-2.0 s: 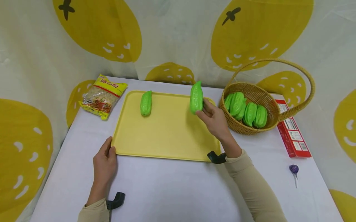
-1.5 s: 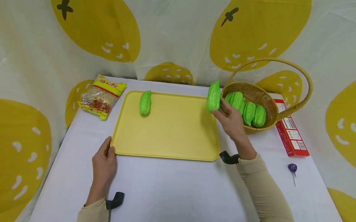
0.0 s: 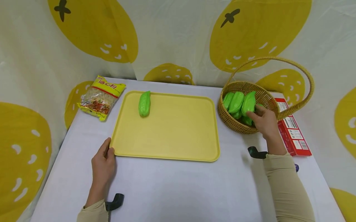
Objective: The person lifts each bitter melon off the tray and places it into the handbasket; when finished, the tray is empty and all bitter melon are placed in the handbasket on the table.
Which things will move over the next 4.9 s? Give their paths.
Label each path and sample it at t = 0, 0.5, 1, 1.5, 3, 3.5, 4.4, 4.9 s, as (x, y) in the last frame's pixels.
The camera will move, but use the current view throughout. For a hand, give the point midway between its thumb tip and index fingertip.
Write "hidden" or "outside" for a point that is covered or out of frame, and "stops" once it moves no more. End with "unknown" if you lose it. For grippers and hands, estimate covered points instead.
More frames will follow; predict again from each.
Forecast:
right hand: (255, 106) (253, 108) (255, 106) (238, 98) (153, 103) (143, 102) (145, 102) (146, 103)

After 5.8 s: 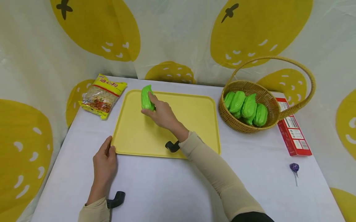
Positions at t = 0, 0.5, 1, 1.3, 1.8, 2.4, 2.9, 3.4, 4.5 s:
green bitter melon: (147, 99) (150, 98) (162, 97) (172, 97) (193, 95) (214, 95) (230, 96) (250, 100) hidden
right hand: (148, 101) (152, 101) (164, 100) (174, 100) (195, 98) (217, 96) (234, 98) (254, 99) unknown

